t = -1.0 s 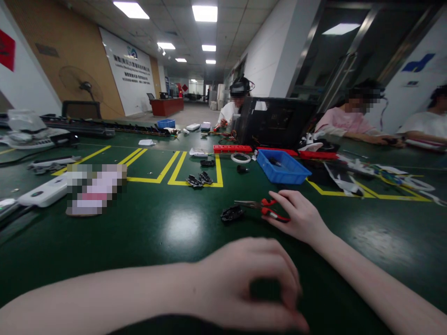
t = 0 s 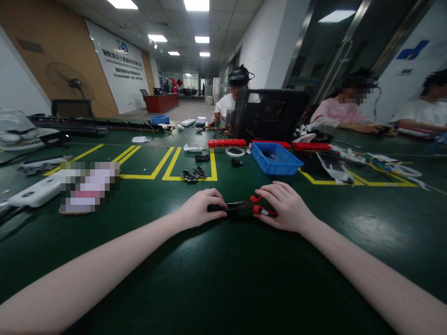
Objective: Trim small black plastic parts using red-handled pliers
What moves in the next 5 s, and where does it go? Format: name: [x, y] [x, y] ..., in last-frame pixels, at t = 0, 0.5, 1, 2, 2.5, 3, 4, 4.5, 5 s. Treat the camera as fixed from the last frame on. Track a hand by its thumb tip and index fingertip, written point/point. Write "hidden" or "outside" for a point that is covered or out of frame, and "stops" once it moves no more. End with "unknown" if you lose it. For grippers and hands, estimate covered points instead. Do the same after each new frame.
right hand: [257, 211]/[254, 193] [257, 214]/[254, 197] [257, 214]/[252, 201] [259, 214]/[252, 201] [259, 217]/[253, 205] [258, 217]/[254, 205] [256, 219]/[254, 205] [257, 218]/[254, 204] [255, 220]/[253, 209]

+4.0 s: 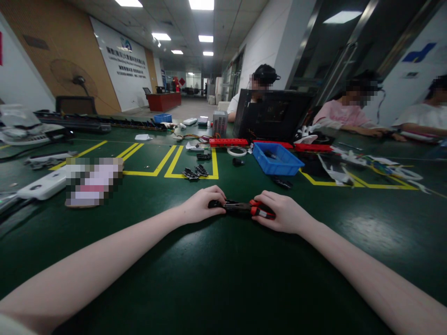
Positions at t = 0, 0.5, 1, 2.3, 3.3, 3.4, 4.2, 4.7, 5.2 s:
right hand: [255, 216]/[254, 204] [257, 216]/[254, 202] [255, 217]/[253, 207] [257, 218]/[254, 204] [256, 216]/[254, 202] [256, 217]/[255, 203] [255, 216]/[254, 200] [257, 215]/[255, 198] [260, 207]/[258, 192]

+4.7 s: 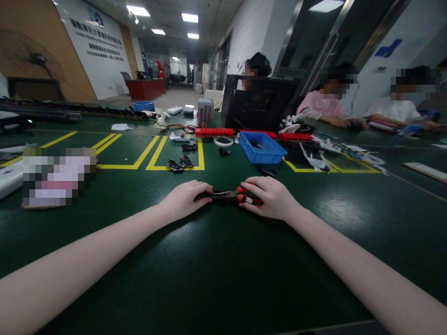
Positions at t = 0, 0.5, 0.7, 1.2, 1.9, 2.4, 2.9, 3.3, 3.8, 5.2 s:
right hand: [242, 202]/[240, 186] [246, 195]/[243, 180] [244, 198]/[241, 181] [243, 199]/[238, 184] [243, 202]/[236, 187] [245, 200]/[233, 186] [245, 199]/[234, 186] [244, 200]/[234, 188] [244, 201]/[234, 190] [241, 206]/[232, 191]

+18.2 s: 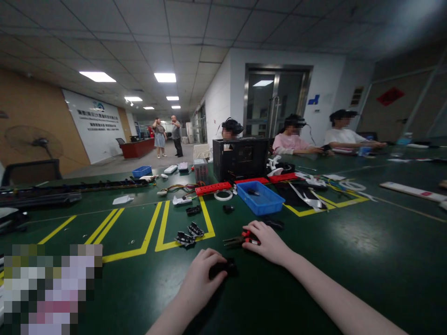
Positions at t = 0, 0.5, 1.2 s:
red-handled needle-nose pliers: [244, 240] [241, 243] [239, 249]
small black plastic part: [223, 268] [212, 262] [212, 261]
left hand: [224, 270]/[229, 262] [214, 263]/[218, 261] [213, 262]/[217, 261]
right hand: [244, 243]/[243, 229] [244, 252]/[239, 232] [241, 260]/[240, 239]

